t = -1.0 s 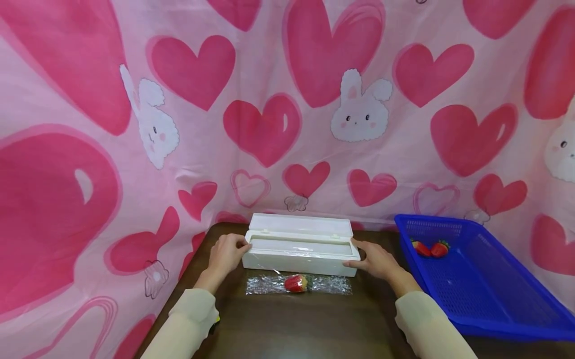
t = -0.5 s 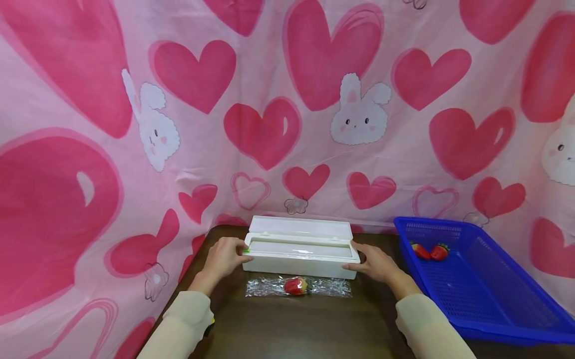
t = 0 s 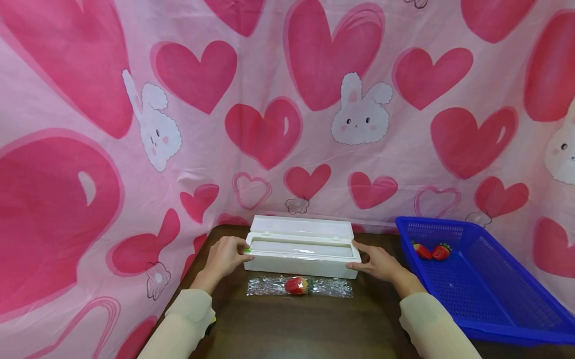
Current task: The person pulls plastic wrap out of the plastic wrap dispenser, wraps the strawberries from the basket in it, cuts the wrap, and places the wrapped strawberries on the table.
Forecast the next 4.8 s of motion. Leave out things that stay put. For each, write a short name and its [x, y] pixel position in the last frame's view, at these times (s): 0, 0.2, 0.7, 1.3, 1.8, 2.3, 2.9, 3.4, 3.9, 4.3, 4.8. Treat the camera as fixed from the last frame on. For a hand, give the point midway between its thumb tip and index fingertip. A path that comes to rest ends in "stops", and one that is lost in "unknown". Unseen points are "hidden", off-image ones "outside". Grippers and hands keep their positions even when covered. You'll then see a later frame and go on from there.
strawberry in plastic wrap: [297, 286] [297, 286] [297, 284] [297, 285] [300, 306] [301, 314] [301, 309] [301, 304] stops
left hand: [250, 255] [250, 252] [262, 295] [260, 295] [258, 314] [257, 318] [259, 308] [259, 302] [258, 297] [267, 310] [258, 314]
right hand: [350, 255] [351, 253] [341, 292] [345, 296] [352, 322] [355, 331] [355, 321] [354, 313] [353, 310] [337, 311] [348, 321]

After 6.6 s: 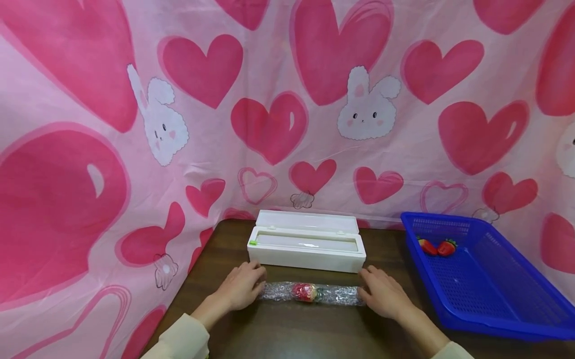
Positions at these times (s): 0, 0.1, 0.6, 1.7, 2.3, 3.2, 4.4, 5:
left hand: [267, 288] [274, 288] [284, 295] [280, 304] [256, 295] [290, 296] [309, 291] [312, 288]
right hand: [355, 290] [347, 288] [336, 294] [336, 300] unknown

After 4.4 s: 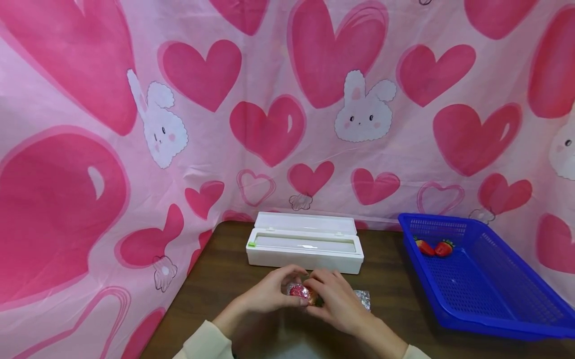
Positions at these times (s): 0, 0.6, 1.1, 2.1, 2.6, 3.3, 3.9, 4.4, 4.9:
right hand: [301, 303] [306, 300] [312, 305] [320, 298] [313, 295] [313, 293] [313, 292] [311, 298] [314, 303]

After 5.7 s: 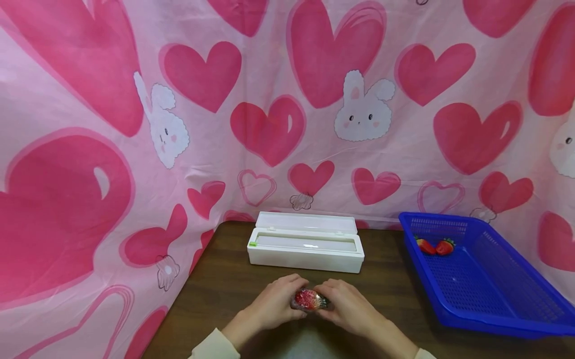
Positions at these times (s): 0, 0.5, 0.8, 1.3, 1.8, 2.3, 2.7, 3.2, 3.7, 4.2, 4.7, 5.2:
strawberry in plastic wrap: [308, 299] [307, 302] [307, 303] [311, 298] [344, 287] [376, 285] [382, 284] [388, 287] hidden hidden hidden [381, 285]
green sliding cutter: [252, 244] [252, 244] [252, 244] [252, 244] [252, 244] [256, 244] [280, 243] [344, 249] [361, 253] stops
left hand: [309, 304] [307, 310] [307, 311] [306, 305] [271, 265] [256, 254] [280, 255] [342, 261] [357, 265] [316, 265] [275, 253] [269, 250]
right hand: [313, 307] [313, 312] [313, 313] [319, 308] [349, 296] [380, 296] [388, 296] [396, 303] unknown

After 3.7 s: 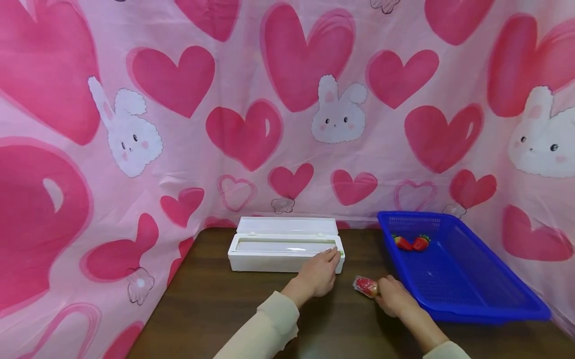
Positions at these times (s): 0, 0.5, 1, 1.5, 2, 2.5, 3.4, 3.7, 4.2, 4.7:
left hand: [337, 265] [297, 268] [255, 258] [250, 255] [249, 247] [246, 245] [247, 238] [246, 236] [243, 235] [236, 233]

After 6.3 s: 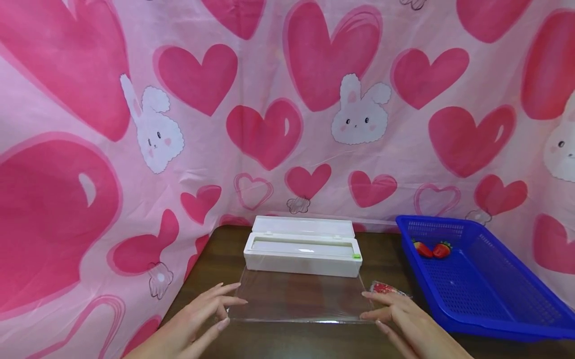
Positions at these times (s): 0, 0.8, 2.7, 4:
clear plastic wrap sheet: [302, 294] [301, 307] [301, 312] [302, 316]
left hand: [226, 329] outside outside [272, 306]
right hand: [370, 324] outside unknown

